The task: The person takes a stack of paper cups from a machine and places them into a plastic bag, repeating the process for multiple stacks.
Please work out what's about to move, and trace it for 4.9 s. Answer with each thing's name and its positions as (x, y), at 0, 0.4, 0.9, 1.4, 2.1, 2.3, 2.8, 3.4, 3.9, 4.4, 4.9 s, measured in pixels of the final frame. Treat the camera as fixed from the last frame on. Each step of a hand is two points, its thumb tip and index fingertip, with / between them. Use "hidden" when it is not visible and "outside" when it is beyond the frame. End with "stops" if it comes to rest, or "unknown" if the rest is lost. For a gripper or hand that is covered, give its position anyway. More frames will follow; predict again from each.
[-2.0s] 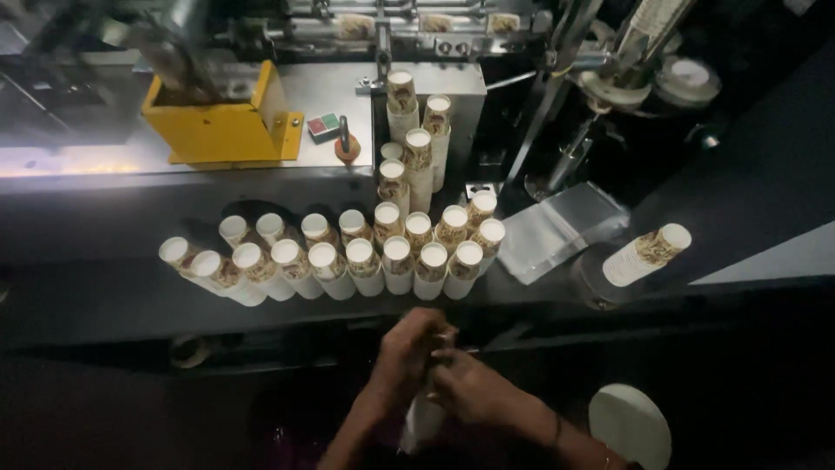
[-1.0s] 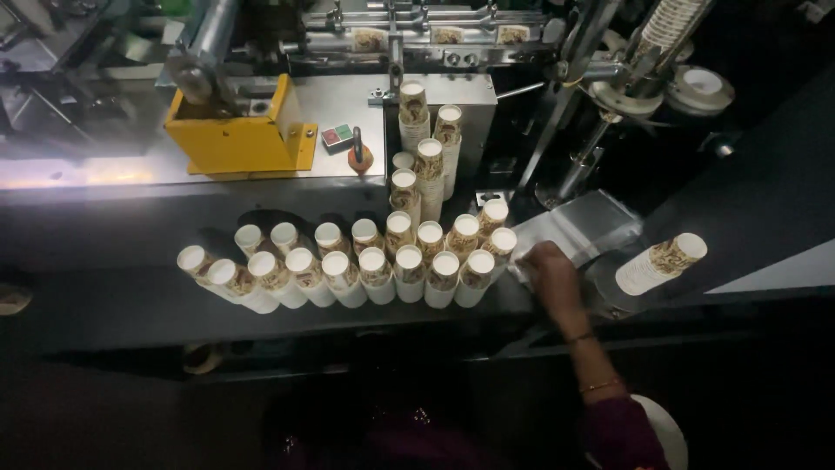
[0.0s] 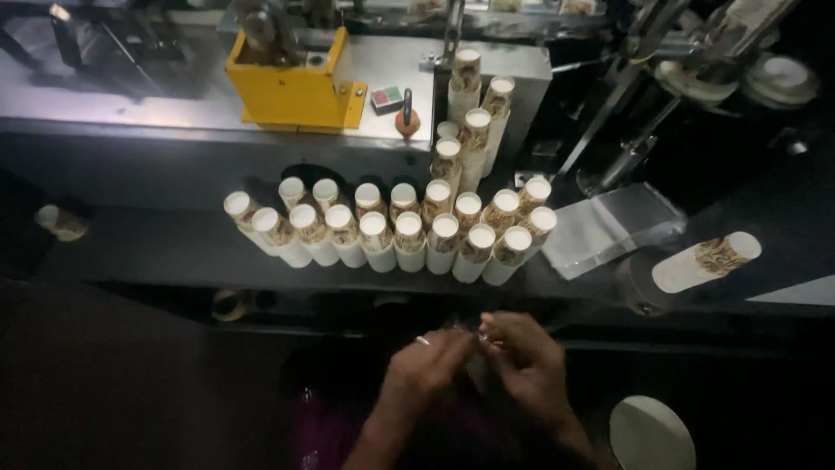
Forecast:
stack of paper cups: (508, 255) (508, 255) (508, 255) (507, 290) (455, 336) (460, 350) (369, 368) hidden hidden hidden hidden
clear plastic bag: (475, 355) (478, 366) (482, 428) (517, 305) (454, 343) (467, 359) (369, 368) hidden hidden hidden hidden
clear plastic bag: hidden hidden hidden hidden hidden hidden hidden (620, 214) (481, 363) (462, 373) (472, 356)
left hand: (464, 362)/(471, 346) (467, 367)/(476, 349) (469, 398)/(466, 403) (486, 280)/(482, 277) (446, 300)/(446, 284) (485, 368)/(489, 347) (372, 381)/(361, 364) (274, 374)/(261, 350) (454, 355)/(450, 352) (452, 365)/(452, 345) (451, 355)/(451, 351)
right hand: (482, 350)/(485, 322) (485, 368)/(483, 344) (497, 397)/(502, 401) (505, 255)/(509, 253) (465, 366)/(467, 344) (480, 350)/(478, 325) (534, 299)/(531, 296) (605, 211)/(611, 206) (492, 340)/(487, 336) (473, 361)/(468, 339) (476, 333)/(474, 336)

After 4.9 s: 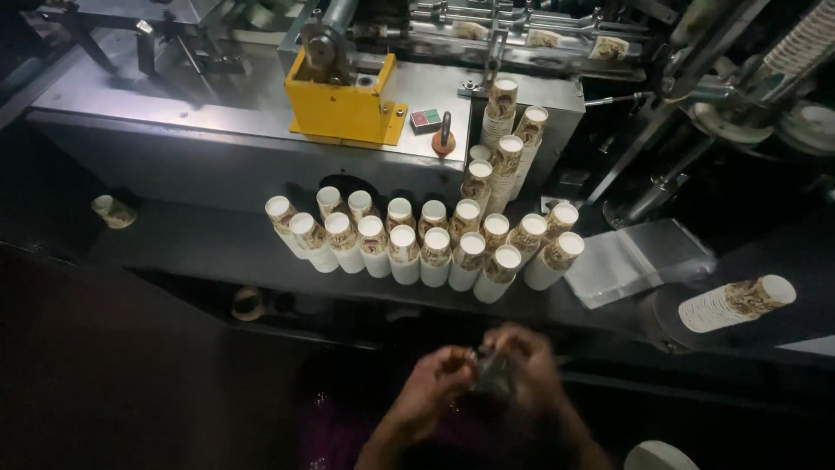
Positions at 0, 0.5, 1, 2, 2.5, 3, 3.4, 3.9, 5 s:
stack of paper cups: (498, 274) (496, 320) (446, 367) hidden hidden hidden hidden hidden hidden
stack of paper cups: (555, 260) (555, 260) (555, 260) (555, 260) (555, 260) (555, 260) (555, 260) (555, 260) (492, 388)
clear plastic bag: (492, 373) (493, 315) (446, 367) hidden hidden hidden hidden hidden hidden
clear plastic bag: hidden hidden hidden (597, 266) (577, 316) (476, 352) (483, 396) (565, 325) (492, 388)
left hand: (471, 370)/(471, 366) (472, 316)/(472, 305) (450, 329)/(455, 326) unknown
right hand: (498, 351)/(496, 354) (496, 316)/(509, 295) (458, 372)/(461, 357) (586, 260)/(596, 263) (546, 315)/(545, 316) (490, 358)/(488, 333) (491, 386)/(494, 386) (566, 256)/(568, 255) (481, 370)/(489, 331)

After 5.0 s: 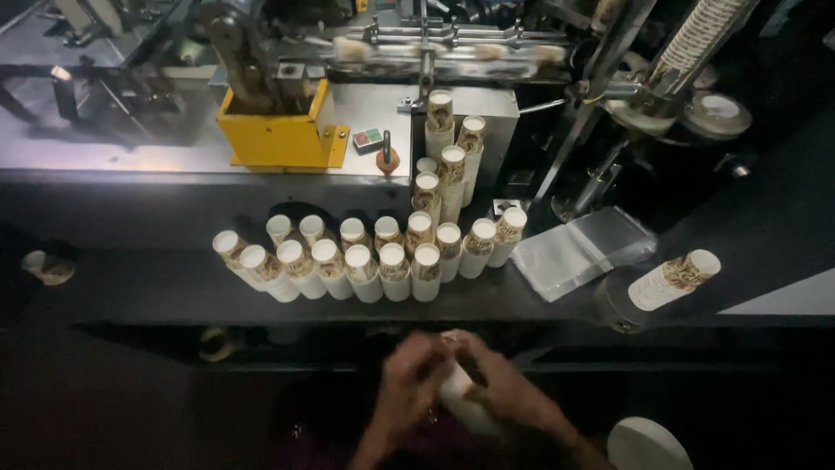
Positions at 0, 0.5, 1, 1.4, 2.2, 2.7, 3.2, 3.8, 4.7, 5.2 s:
stack of paper cups: (466, 398) (203, 406) hidden hidden hidden hidden hidden hidden hidden hidden
stack of paper cups: (478, 248) (478, 248) (478, 248) (478, 248) (478, 248) (478, 248) (476, 269) (471, 308) (475, 406) (265, 392)
clear plastic bag: (466, 398) (203, 406) hidden hidden hidden hidden hidden hidden hidden hidden
clear plastic bag: hidden hidden (585, 235) (465, 395) (456, 427) (492, 382) (502, 293) (476, 339) (475, 405) (265, 392)
left hand: (454, 369)/(453, 357) (351, 452)/(341, 437) unknown
right hand: (453, 382)/(456, 340) (513, 279)/(513, 274) (575, 230)/(576, 227) (461, 366)/(458, 363) (454, 402)/(453, 403) (510, 355)/(498, 357) (477, 238)/(477, 225) (475, 309)/(478, 309) (478, 369)/(473, 349) (509, 299)/(509, 287)

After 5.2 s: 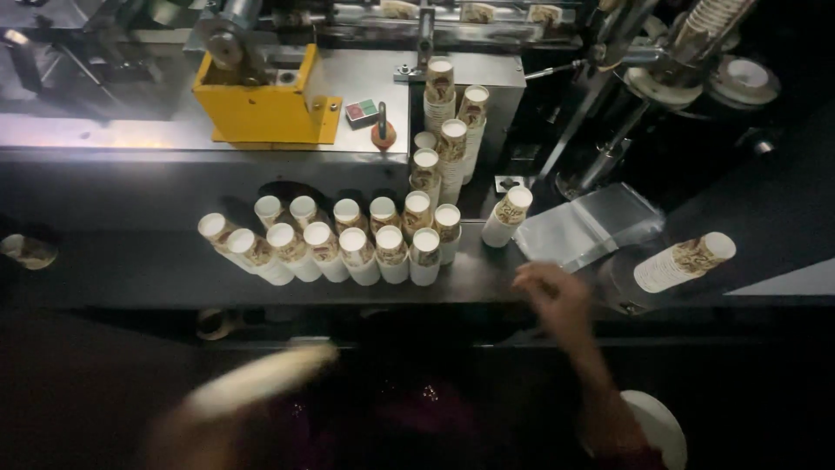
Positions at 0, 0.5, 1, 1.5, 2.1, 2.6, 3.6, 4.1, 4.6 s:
stack of paper cups: (424, 256) (424, 256) (424, 256) (424, 256) (424, 256) (439, 328) (446, 375) hidden hidden
clear plastic bag: hidden (589, 228) (457, 368) (439, 357) (431, 315) (465, 318) (446, 375) hidden hidden
clear plastic bag: hidden hidden hidden hidden hidden hidden hidden (552, 257) (487, 296)
right hand: (517, 287)/(517, 275) (576, 228)/(575, 227) (465, 350)/(478, 308) (457, 368)/(448, 346) (431, 288)/(435, 285) (440, 299)/(441, 290) (441, 367)/(437, 326) (544, 254)/(557, 252) (484, 323)/(482, 313)

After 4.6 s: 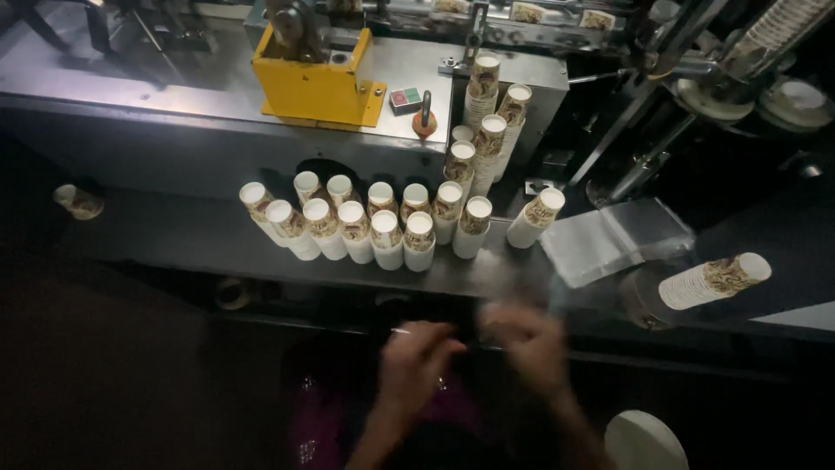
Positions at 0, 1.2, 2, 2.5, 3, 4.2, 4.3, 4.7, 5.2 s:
stack of paper cups: (535, 217) (535, 217) (535, 217) (531, 282) (461, 395) hidden hidden hidden hidden
clear plastic bag: (511, 290) (479, 386) (537, 346) (537, 283) (460, 394) hidden hidden hidden hidden
clear plastic bag: hidden hidden hidden hidden hidden (572, 240) (587, 240) (513, 297) (475, 342)
left hand: (445, 342)/(436, 330) (458, 360)/(463, 344) (521, 318)/(520, 313) (506, 273)/(504, 273) (501, 319)/(500, 316) unknown
right hand: (505, 315)/(504, 305) (470, 359)/(470, 338) (550, 305)/(550, 312) (528, 249)/(529, 250) (479, 363)/(488, 359) (563, 247)/(575, 248) (577, 242)/(587, 242) (502, 318)/(499, 315) (470, 342)/(473, 300)

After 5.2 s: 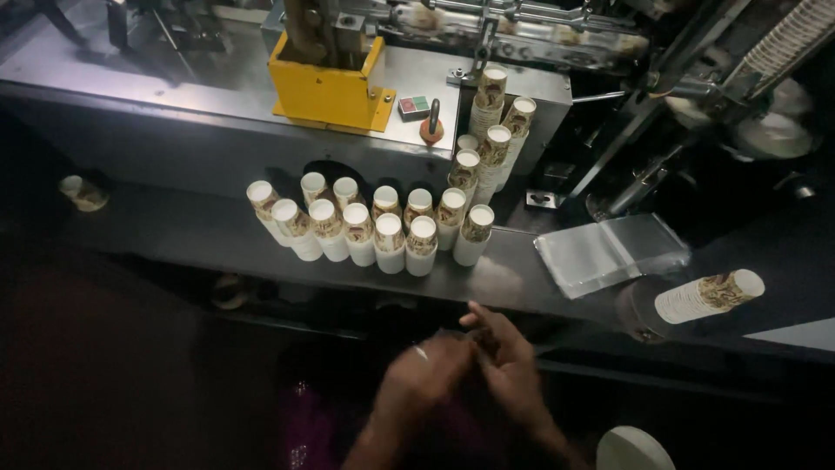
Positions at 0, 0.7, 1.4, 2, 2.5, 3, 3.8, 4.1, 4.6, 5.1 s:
stack of paper cups: (474, 235) (474, 235) (469, 348) (463, 384) (307, 358) hidden hidden hidden hidden hidden
stack of paper cups: (421, 245) (421, 245) (421, 245) (421, 245) (421, 245) (421, 245) (421, 245) (421, 245) (421, 245) (428, 282)
clear plastic bag: (472, 350) (472, 387) (466, 357) (463, 384) (307, 358) hidden hidden hidden hidden hidden
clear plastic bag: hidden hidden hidden hidden hidden (595, 257) (453, 379) (434, 387) (424, 388) (450, 305)
left hand: (449, 360)/(454, 342) (450, 374)/(452, 374) (447, 330)/(445, 326) (459, 377)/(457, 373) (310, 396)/(303, 380) (185, 385)/(165, 385) (428, 376)/(432, 365) (428, 375)/(426, 353) (412, 377)/(416, 379) (401, 285)/(400, 279)
right hand: (468, 349)/(472, 308) (481, 349)/(474, 357) (473, 301)/(470, 296) (460, 362)/(463, 334) (516, 295)/(514, 288) (589, 254)/(593, 258) (451, 355)/(455, 309) (447, 369)/(445, 341) (433, 365)/(434, 372) (426, 262)/(428, 255)

